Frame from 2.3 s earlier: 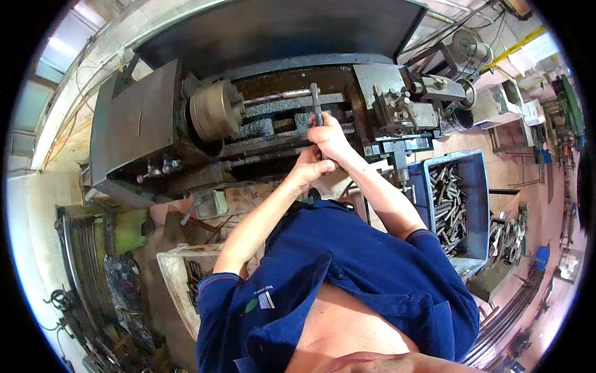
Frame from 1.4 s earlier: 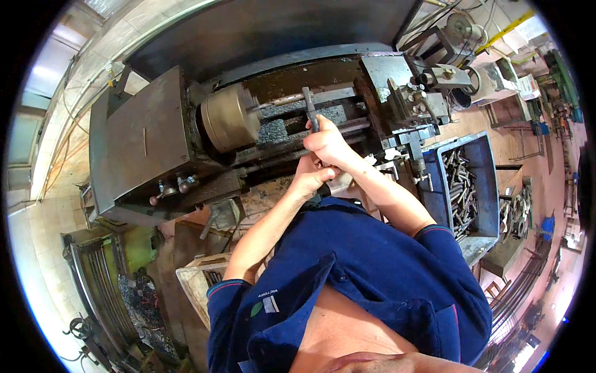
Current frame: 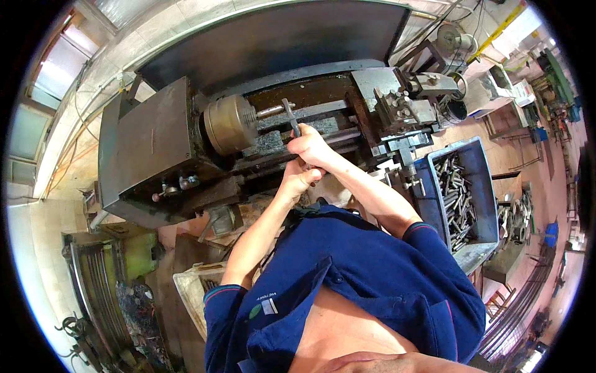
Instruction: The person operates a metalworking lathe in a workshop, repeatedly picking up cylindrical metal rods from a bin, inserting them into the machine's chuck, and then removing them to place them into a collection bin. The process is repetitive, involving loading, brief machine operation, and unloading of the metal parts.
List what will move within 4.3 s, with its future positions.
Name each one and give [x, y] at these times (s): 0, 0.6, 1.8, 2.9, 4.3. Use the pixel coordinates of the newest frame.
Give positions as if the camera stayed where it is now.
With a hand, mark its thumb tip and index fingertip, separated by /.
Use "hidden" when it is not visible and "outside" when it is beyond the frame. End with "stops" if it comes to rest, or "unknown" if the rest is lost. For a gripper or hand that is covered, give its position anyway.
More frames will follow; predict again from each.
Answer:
metal pliers with red handles: [296, 130] [306, 128] [373, 185] [368, 212] [288, 248]
short steel tube: [274, 110] [284, 108] [383, 169] hidden hidden
left hand: [322, 175]/[321, 164] [327, 174]/[325, 164] [351, 226]/[347, 196] [229, 294]/[227, 294] [240, 264]/[238, 258]
right hand: [293, 145]/[296, 139] [301, 143]/[304, 138] [362, 192]/[362, 183] [394, 209]/[364, 201] [300, 263]/[295, 258]

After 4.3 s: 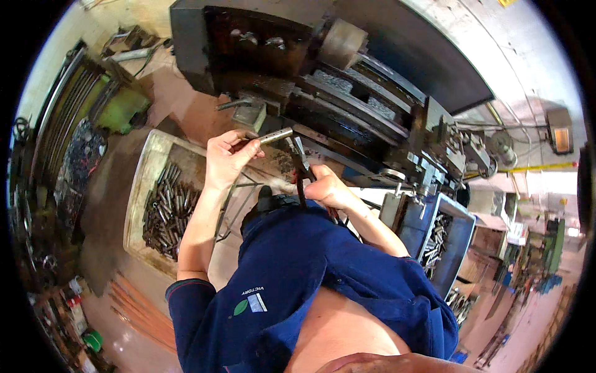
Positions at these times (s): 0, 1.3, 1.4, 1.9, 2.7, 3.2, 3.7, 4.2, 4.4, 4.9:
metal pliers with red handles: [303, 168] [371, 152] [374, 147] [393, 115] [375, 94] [381, 97] [381, 97] [371, 92] [383, 99] [382, 95]
short steel tube: [275, 136] [375, 125] [378, 121] [392, 90] [371, 69] [377, 72] [379, 73] [368, 67] [382, 76] [378, 70]
left hand: [258, 142]/[258, 138] [335, 199]/[343, 174] [345, 196]/[353, 172] [387, 157]/[385, 144] [373, 138]/[372, 128] [378, 137]/[377, 132] [373, 137]/[372, 133] [368, 135]/[367, 130] [377, 139]/[375, 136] [377, 135]/[373, 133]
right hand: [304, 188]/[299, 183] [357, 155]/[361, 152] [360, 148]/[367, 146] [383, 122]/[385, 114] [364, 101]/[368, 95] [369, 104]/[373, 97] [369, 102]/[373, 94] [361, 99]/[364, 97] [371, 105]/[373, 102] [370, 101]/[370, 99]

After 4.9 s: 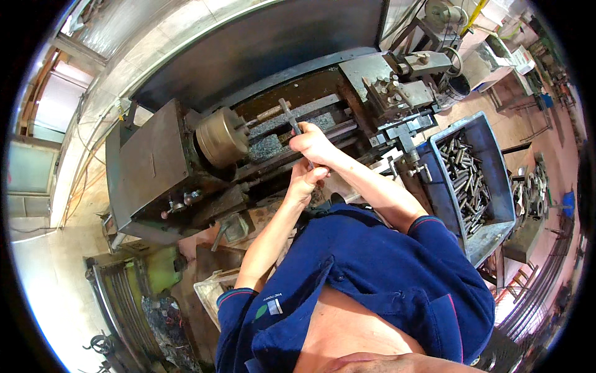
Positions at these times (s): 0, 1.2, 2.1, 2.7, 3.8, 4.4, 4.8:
metal pliers with red handles: [296, 128] [296, 129] [383, 169] [459, 173] [336, 229] [334, 226] [305, 243]
short steel tube: [271, 112] [273, 112] [402, 147] hidden hidden hidden hidden
short steel tube: hidden hidden hidden hidden hidden [222, 295] [251, 254]
left hand: [324, 169]/[323, 163] [327, 170]/[323, 162] [367, 210]/[355, 172] [333, 215]/[331, 204] [235, 294]/[233, 293] [230, 296]/[231, 298] [252, 266]/[253, 260]
right hand: [293, 145]/[293, 139] [294, 141]/[297, 139] [377, 179]/[373, 160] [476, 176]/[468, 173] [344, 225]/[331, 224] [343, 224]/[330, 225] [317, 260]/[301, 251]

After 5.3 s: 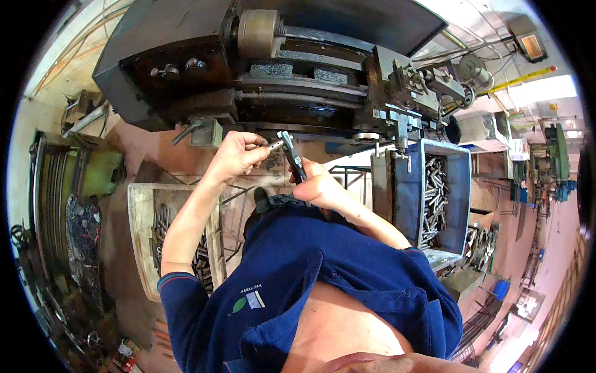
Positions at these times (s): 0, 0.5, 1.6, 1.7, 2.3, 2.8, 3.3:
metal pliers with red handles: [297, 166] [303, 165] [345, 76] [344, 73] [311, 65] [321, 67] [310, 64]
short steel tube: [276, 145] [283, 141] [336, 51] [335, 49] [298, 42] [310, 44] [298, 42]
left hand: [268, 150]/[268, 149] [266, 132]/[269, 130] [355, 120]/[347, 105] [354, 115]/[346, 104] [321, 110]/[319, 105] [327, 110]/[325, 107] [319, 109]/[316, 106]
right hand: [295, 189]/[298, 178] [298, 184]/[296, 174] [336, 87]/[336, 78] [335, 84]/[334, 76] [301, 77]/[305, 73] [310, 78]/[313, 76] [300, 75]/[304, 74]

